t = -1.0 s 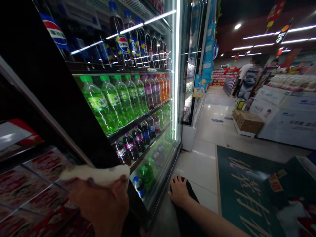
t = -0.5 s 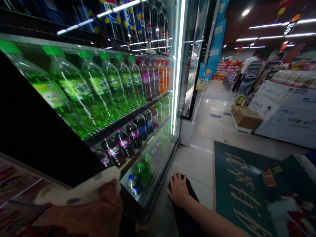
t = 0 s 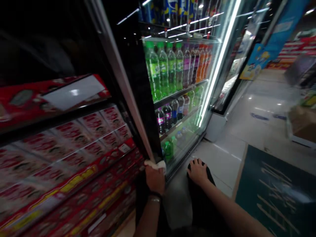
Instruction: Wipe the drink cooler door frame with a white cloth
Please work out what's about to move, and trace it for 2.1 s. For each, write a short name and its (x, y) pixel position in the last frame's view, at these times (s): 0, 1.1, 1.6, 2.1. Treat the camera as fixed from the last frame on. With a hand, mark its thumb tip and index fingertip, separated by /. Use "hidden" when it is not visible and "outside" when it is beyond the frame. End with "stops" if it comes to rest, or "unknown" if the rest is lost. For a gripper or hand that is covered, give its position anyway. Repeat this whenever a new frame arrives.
white spotted cloth: (156, 165) (154, 158) (137, 93) (126, 68)
left hand: (158, 168)/(151, 166) (159, 159)/(147, 158) (151, 103)/(115, 96) (148, 86)/(106, 68)

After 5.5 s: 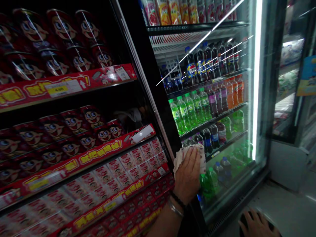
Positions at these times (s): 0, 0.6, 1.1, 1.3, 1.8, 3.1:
white spotted cloth: (190, 157) (191, 161) (190, 159) (185, 161) (184, 96) (207, 46)
left hand: (197, 167)/(200, 153) (208, 176)/(202, 157) (176, 164)/(170, 148) (168, 147)/(160, 135) (159, 131)/(151, 121) (155, 105)/(150, 103)

